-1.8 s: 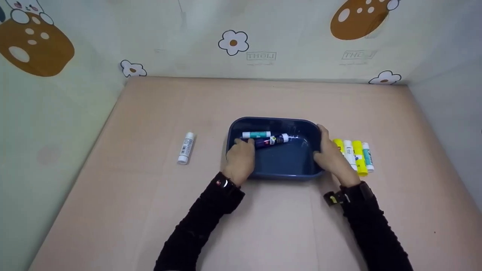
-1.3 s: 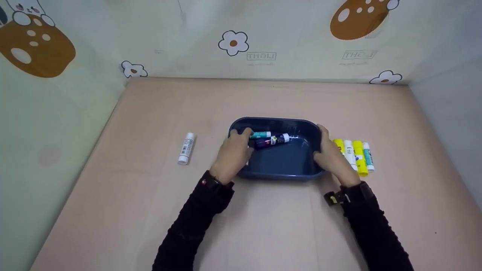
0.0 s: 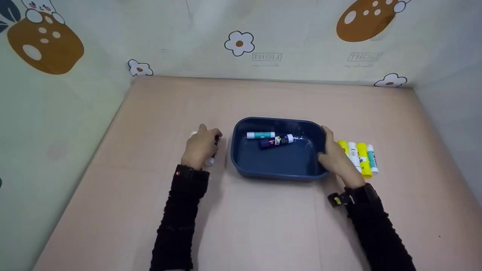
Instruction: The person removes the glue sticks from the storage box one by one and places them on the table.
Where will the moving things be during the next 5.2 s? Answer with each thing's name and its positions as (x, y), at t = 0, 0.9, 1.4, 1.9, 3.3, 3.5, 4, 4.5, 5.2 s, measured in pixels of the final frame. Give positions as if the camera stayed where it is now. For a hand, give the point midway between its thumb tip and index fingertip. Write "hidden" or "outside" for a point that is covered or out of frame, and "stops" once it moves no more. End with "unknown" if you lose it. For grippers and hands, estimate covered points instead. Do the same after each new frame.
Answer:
purple glue stick: (213, 151) (202, 148) stops
purple glue stick: (276, 142) (276, 142) (276, 142) (276, 142) (276, 143) (273, 141) (252, 136) (223, 129) (225, 149)
left hand: (216, 143) (198, 132) (235, 127) (258, 144) (259, 147) (259, 143) (246, 126) (215, 111) (222, 142)

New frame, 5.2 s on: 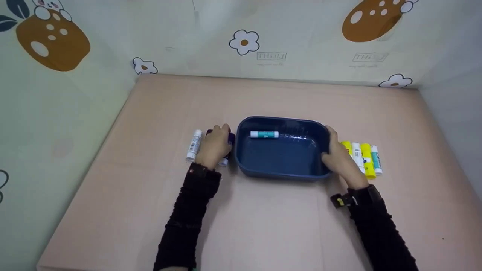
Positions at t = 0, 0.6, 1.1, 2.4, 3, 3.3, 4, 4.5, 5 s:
purple glue stick: (228, 148) (219, 147) (214, 147) stops
teal and white glue stick: (264, 135) (264, 135) (264, 135) (264, 135) (267, 152) (270, 147) (253, 129) (221, 131) (228, 145)
left hand: (226, 140) (217, 142) (210, 141) (263, 150) (258, 149) (263, 148) (250, 128) (217, 124) (226, 136)

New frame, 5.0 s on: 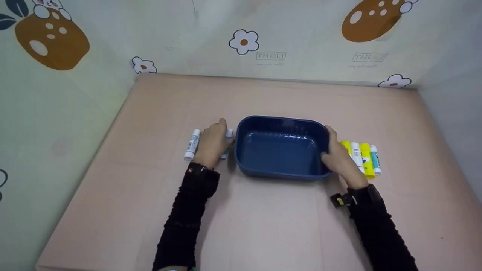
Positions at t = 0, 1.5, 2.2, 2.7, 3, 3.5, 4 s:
dark blue storage box: (283, 148) (283, 148) (283, 147) (283, 140) (283, 131) (282, 121) (281, 116)
left hand: (226, 136) (228, 144) (230, 162) (231, 154) (233, 144) (234, 129) (235, 125)
right hand: (324, 140) (325, 146) (323, 178) (320, 167) (318, 156) (317, 142) (320, 138)

